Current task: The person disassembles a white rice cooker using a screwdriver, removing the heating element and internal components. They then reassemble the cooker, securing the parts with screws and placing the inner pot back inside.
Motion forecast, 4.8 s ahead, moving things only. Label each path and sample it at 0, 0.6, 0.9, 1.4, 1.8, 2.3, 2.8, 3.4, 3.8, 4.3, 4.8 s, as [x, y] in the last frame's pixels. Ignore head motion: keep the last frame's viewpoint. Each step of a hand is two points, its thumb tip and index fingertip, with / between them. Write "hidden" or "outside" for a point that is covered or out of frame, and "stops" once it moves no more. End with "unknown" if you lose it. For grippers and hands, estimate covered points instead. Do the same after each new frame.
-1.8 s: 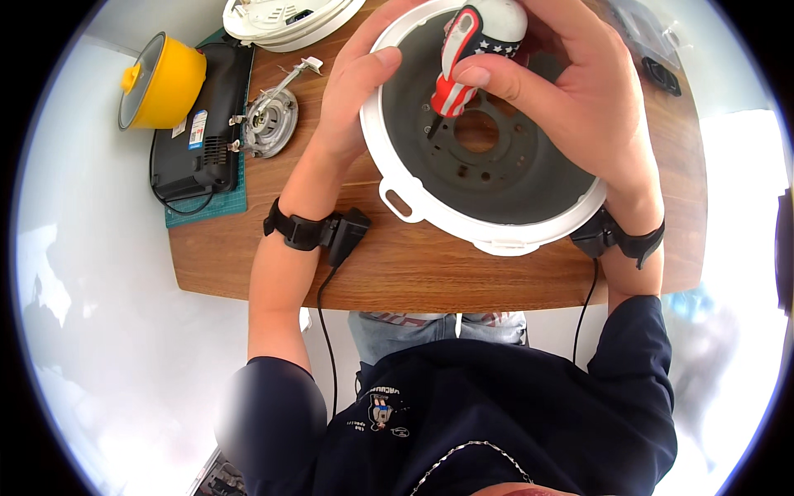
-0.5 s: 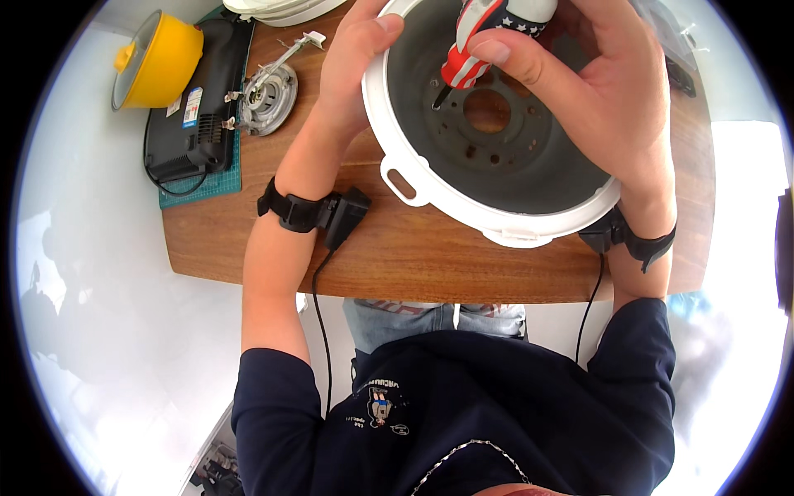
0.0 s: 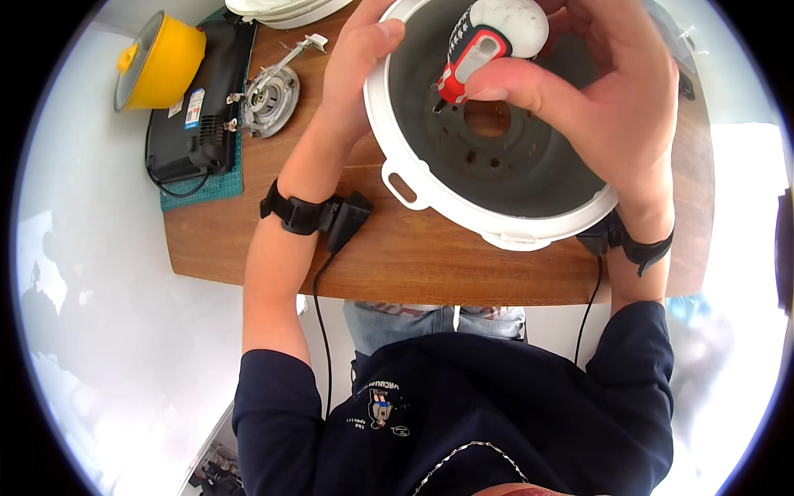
stars-and-stripes handled screwdriver: [476, 57] [480, 62] [462, 76] [480, 57] [474, 61] [475, 56] [474, 54] [481, 47] [477, 48] [483, 54] [485, 49]
small silver screw: [437, 112] [444, 119] [453, 118] [452, 119] [449, 118] [449, 119] [444, 121] [450, 115] stops
left hand: [411, 10]/outside [409, 9]/outside [416, 7]/outside [414, 9]/outside outside [413, 4]/outside outside outside outside stops
right hand: [484, 88]/outside [501, 63]/outside [468, 94]/[438, 14] [530, 65]/outside [521, 55]/outside [499, 46]/outside [520, 44]/outside [485, 63]/outside [494, 59]/outside [521, 50]/outside [521, 56]/outside

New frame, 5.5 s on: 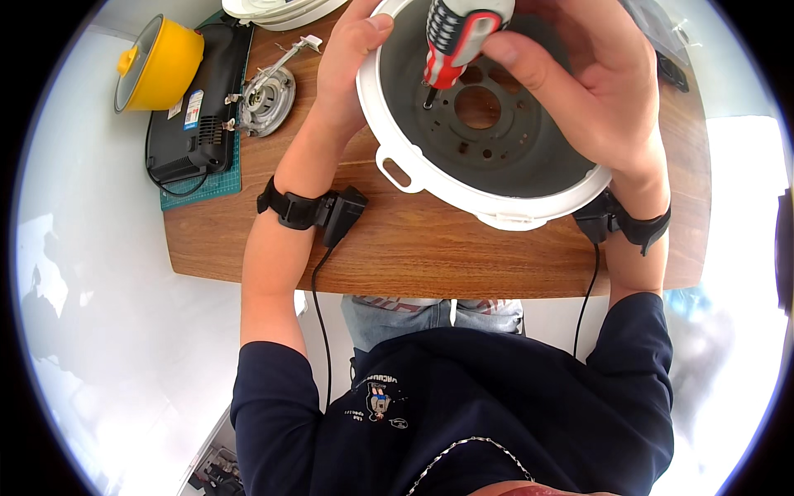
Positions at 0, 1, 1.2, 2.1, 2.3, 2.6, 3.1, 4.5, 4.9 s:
stars-and-stripes handled screwdriver: [454, 45] [457, 41] [457, 49] [457, 46] [463, 58] [457, 51] [464, 43] [483, 33] outside
white rice cooker body: [489, 99] [488, 98] [487, 98] [484, 99] [490, 98] [487, 99] [487, 99] [488, 95] [500, 87]
small silver screw: [427, 107] [427, 106] [425, 107] [423, 108] [429, 106] [426, 108] [427, 107] [428, 92] [451, 50]
right hand: [500, 32]/outside [460, 59]/outside [489, 52]/outside [456, 62]/outside [494, 98]/outside [496, 55]/outside [468, 54]/outside [517, 13]/outside unknown

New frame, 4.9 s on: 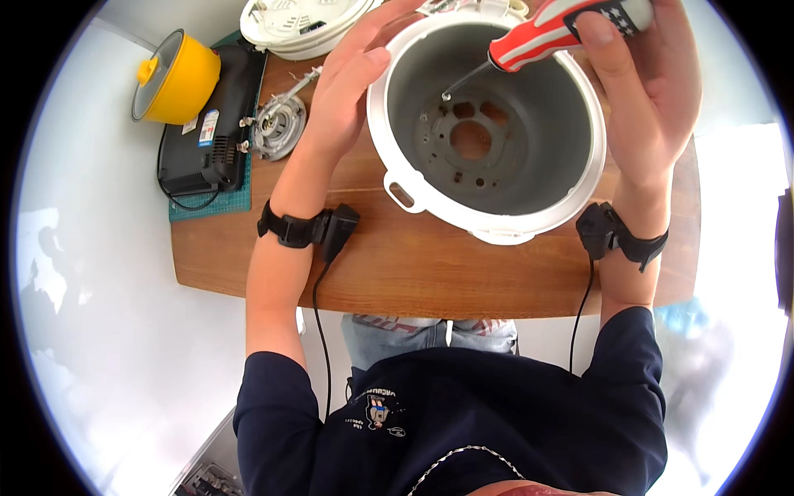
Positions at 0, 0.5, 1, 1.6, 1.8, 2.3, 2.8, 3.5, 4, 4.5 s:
stars-and-stripes handled screwdriver: [536, 40] [607, 20] [604, 10] [548, 26] [509, 43] [483, 57] [469, 60] [459, 62] [452, 65] [450, 76]
small silver screw: [445, 97] [435, 56] [351, 36] hidden hidden hidden hidden hidden hidden hidden
left hand: [398, 41]/outside [435, 70]/[434, 33] [352, 47]/[351, 41] [377, 106]/[374, 98] [375, 108]/[372, 98] [379, 107]/[374, 97] [381, 104]/[375, 92] [383, 102]/[392, 91] [391, 94]/[415, 90] [389, 95]/[415, 92]

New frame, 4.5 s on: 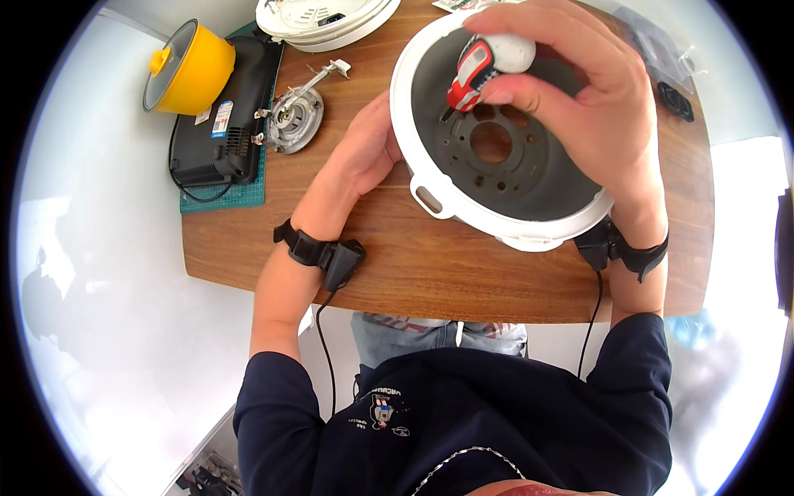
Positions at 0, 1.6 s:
right hand: [494, 80]/[483, 24] [519, 51]/outside

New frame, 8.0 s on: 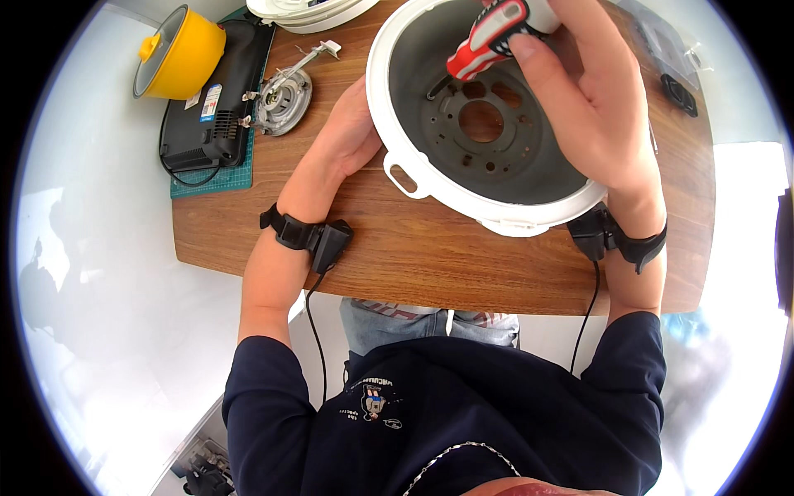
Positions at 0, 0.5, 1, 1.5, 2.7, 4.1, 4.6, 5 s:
stars-and-stripes handled screwdriver: [484, 43] [486, 53] [497, 53] [502, 45] outside outside outside outside
small silver screw: [429, 97] [428, 98] [428, 97] [430, 97] [399, 12] hidden hidden hidden
right hand: [507, 37]/outside [507, 37]/outside [521, 37]/outside [558, 43]/outside unknown

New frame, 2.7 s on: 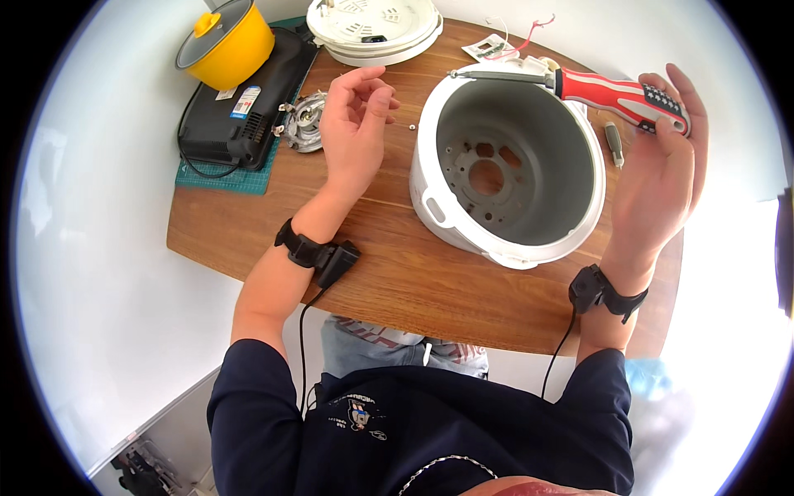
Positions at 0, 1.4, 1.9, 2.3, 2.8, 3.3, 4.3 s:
stars-and-stripes handled screwdriver: [593, 91] [597, 76] [604, 79] [623, 76] [625, 75] [691, 99] [712, 129]
white rice cooker body: [507, 165] [507, 165] [507, 165] [507, 165] [507, 165] [507, 165] [498, 149]
left hand: [392, 91]/[383, 71] [397, 129]/[396, 125] [398, 129]/[397, 123] [404, 133]/[399, 128] [402, 132]/[400, 125] [491, 255]/[498, 158] [485, 249]/[462, 204]
right hand: [671, 122]/[664, 68] [673, 105]/[661, 65] [669, 106]/[678, 60] [686, 112]/[700, 71] [695, 110]/[704, 78] [710, 127]/[718, 106] [742, 158]/[751, 128]

